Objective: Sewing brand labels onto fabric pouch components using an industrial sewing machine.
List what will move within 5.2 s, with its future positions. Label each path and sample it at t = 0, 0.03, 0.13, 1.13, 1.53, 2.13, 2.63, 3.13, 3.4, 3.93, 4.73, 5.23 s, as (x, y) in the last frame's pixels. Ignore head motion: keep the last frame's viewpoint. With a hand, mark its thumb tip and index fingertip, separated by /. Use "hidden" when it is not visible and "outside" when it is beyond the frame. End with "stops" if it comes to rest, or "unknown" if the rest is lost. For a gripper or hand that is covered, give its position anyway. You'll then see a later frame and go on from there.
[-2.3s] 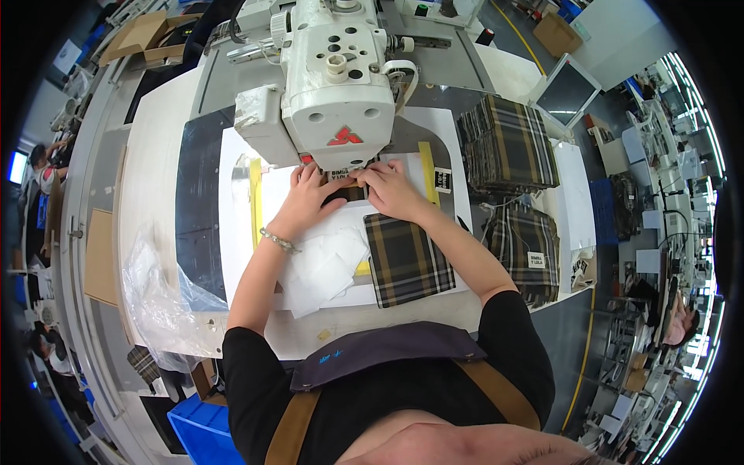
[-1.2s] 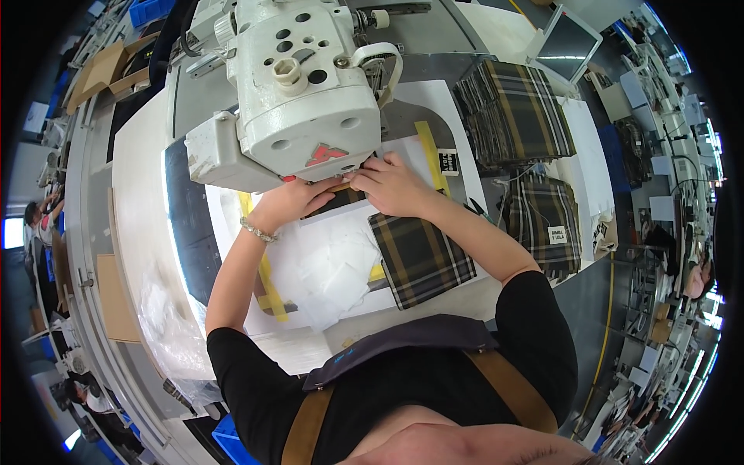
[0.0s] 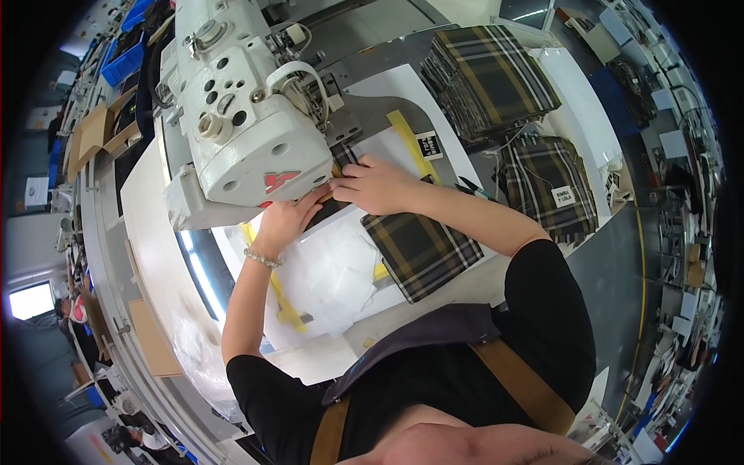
plaid fabric panel with brand label: (338, 184) (338, 182) (339, 180) (330, 174) (329, 177) (343, 175) (344, 171) (342, 170) (334, 179) (330, 182) (337, 270) (327, 280)
green-handled thread snips: (471, 187) (471, 187) (471, 187) (471, 187) (471, 187) (471, 187) (471, 187) (493, 191) (491, 183) (384, 185) (393, 208) hidden
left hand: (318, 206)/(325, 188) (319, 205)/(326, 187) (317, 206)/(325, 188) (307, 195)/(313, 179) (306, 201)/(310, 181) (312, 218)/(324, 208) (318, 216)/(324, 205) (321, 208)/(324, 199) (327, 219)/(329, 212) (326, 218)/(328, 208) (375, 304)/(381, 297) (366, 315)/(369, 305)
right hand: (353, 197)/(340, 194) (353, 197)/(340, 194) (353, 198)/(339, 195) (357, 192)/(359, 191) (376, 177)/(374, 177) (460, 183)/(454, 177) (477, 193)/(483, 178) (503, 187)/(504, 177) (500, 182)/(498, 171) (395, 173)/(380, 160) (409, 207)/(404, 188) (360, 203)/(347, 202)

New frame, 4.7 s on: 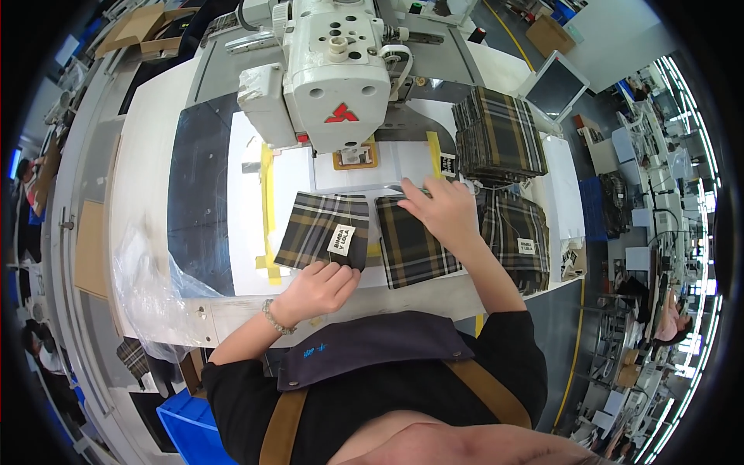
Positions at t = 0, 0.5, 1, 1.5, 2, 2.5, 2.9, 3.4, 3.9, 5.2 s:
plaid fabric panel with brand label: (324, 231) (312, 236) (304, 215) (328, 199) (351, 223) (358, 230) (372, 221) (527, 242) (520, 236) (520, 236)
green-handled thread snips: (402, 189) hidden hidden hidden hidden hidden hidden (374, 184) (374, 184) (476, 214)
left hand: (343, 278)/(353, 271) (331, 285)/(339, 274) (264, 219)/(264, 217) (301, 278)/(294, 278) (304, 257)/(271, 212) (329, 252)/(305, 209) (344, 255)/(320, 208) (363, 260)/(364, 224) (402, 287)/(410, 267) (341, 259)/(339, 242)
right hand: (403, 206)/(407, 187) (361, 189)/(351, 183) (345, 196)/(351, 211) (377, 209)/(354, 216) (393, 224)/(365, 221) (402, 229)/(375, 229) (424, 222)/(408, 198) (548, 241)/(555, 227) (505, 223)/(510, 206) (483, 228)/(491, 220)

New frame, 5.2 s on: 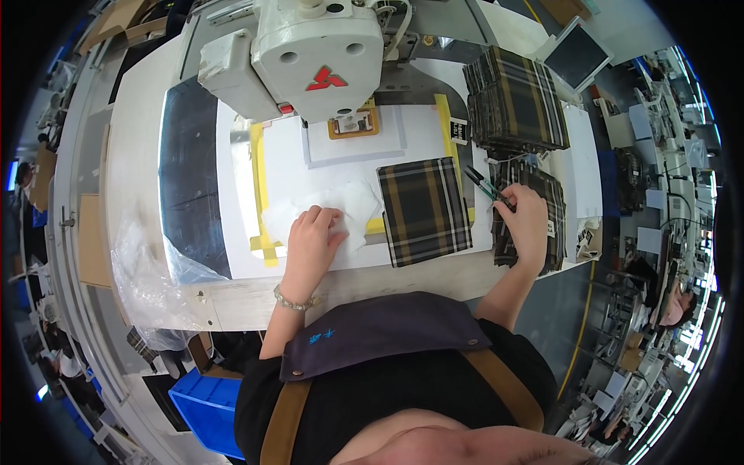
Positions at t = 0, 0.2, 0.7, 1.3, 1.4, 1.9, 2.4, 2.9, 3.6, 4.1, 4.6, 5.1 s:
small white backing sheet: hidden (343, 228) (348, 235) (353, 222) (354, 223) (354, 218) (353, 214) (351, 221) (340, 206) (356, 178) (358, 149) (358, 155)
left hand: (342, 235)/(339, 217) (340, 235)/(338, 218) (345, 229)/(336, 211) (345, 241)/(336, 204) (346, 240)/(337, 205) (346, 234)/(337, 202) (344, 226)/(331, 209) (339, 226)/(341, 217) (318, 210)/(298, 179) (346, 184)/(353, 175) (349, 160)/(352, 158) (345, 166)/(352, 161)
right hand: (497, 202)/(505, 194) (491, 198)/(499, 187) (353, 228)/(355, 216) (366, 209)/(375, 218) (366, 207)/(376, 216) (366, 210)/(372, 216) (368, 213)/(373, 218) (363, 220)/(362, 208) (362, 227)/(364, 188) (368, 176)/(363, 171) (368, 160)/(367, 155) (370, 163)/(370, 157)

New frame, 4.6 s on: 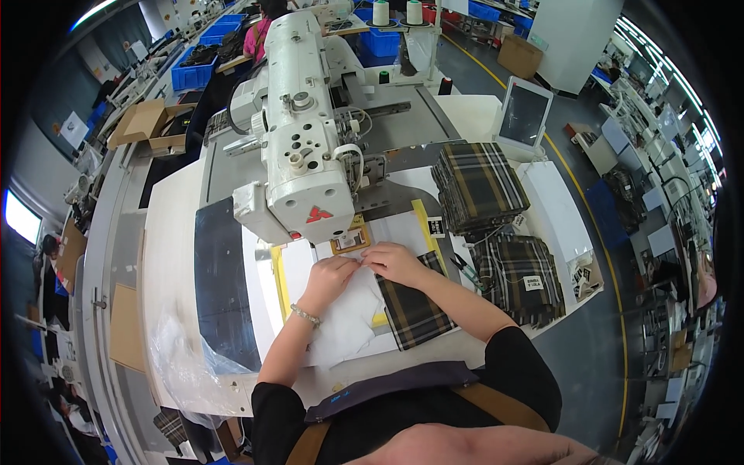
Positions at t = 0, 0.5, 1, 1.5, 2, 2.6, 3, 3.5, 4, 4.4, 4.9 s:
left hand: (353, 269)/(355, 267) (350, 274)/(355, 270) (350, 274)/(354, 268) (352, 271)/(357, 265) (350, 271)/(356, 267) (350, 274)/(357, 266) (350, 270)/(354, 262) (355, 272)/(354, 264) (367, 282)/(362, 264) stops
right hand: (369, 267)/(367, 263) (371, 269)/(369, 264) (368, 276)/(368, 270) (368, 269)/(368, 261) (371, 265)/(366, 260) (369, 271)/(368, 264) (368, 271)/(363, 259) (368, 272)/(361, 261) (369, 268)/(366, 253) (371, 269)/(367, 256) (385, 264)/(376, 253)

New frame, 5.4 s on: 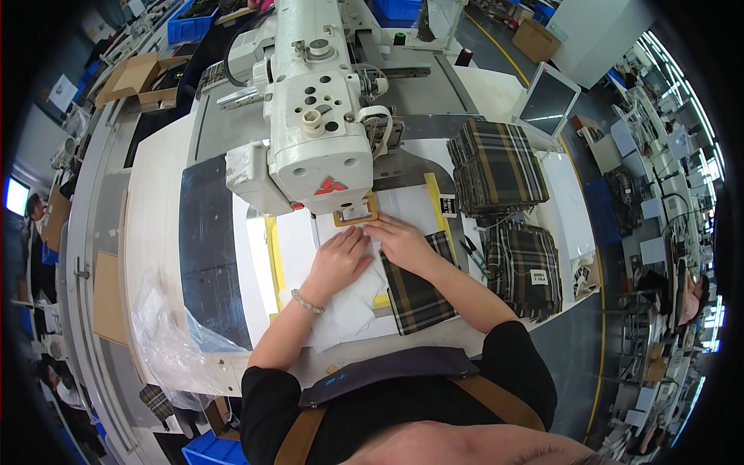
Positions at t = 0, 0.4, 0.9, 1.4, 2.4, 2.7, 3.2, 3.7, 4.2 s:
left hand: (367, 259)/(365, 238) (364, 254)/(358, 235) (363, 254)/(357, 236) (362, 254)/(358, 236) (362, 254)/(358, 235) (362, 255)/(358, 237) (379, 246)/(363, 217) (386, 247)/(365, 215) (387, 251)/(366, 213)
right hand: (383, 240)/(370, 229) (377, 245)/(365, 232) (375, 245)/(364, 230) stops

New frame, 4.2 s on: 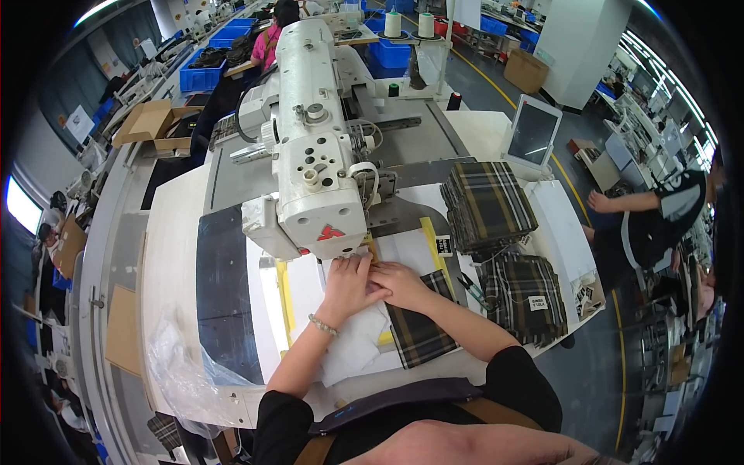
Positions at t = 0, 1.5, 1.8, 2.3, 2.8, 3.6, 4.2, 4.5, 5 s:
plaid fabric panel: (421, 323) (421, 323) (428, 313) (427, 315) (426, 313) (428, 302) (420, 280) (409, 273) (398, 258)
left hand: (389, 292)/(369, 258) (433, 355)/(431, 344) (426, 336)/(420, 335) (424, 333)/(420, 334) (419, 343)/(418, 337) (407, 312)/(405, 310) (383, 300)/(388, 293) (365, 297)/(371, 294) (359, 289)/(364, 286)
right hand: (374, 291)/(366, 275) (474, 300)/(477, 284) (460, 330)/(458, 318) (456, 324)/(450, 317) (463, 329)/(457, 323) (448, 324)/(442, 314) (438, 308)/(428, 290) (433, 311)/(417, 286) (428, 294)/(412, 265)

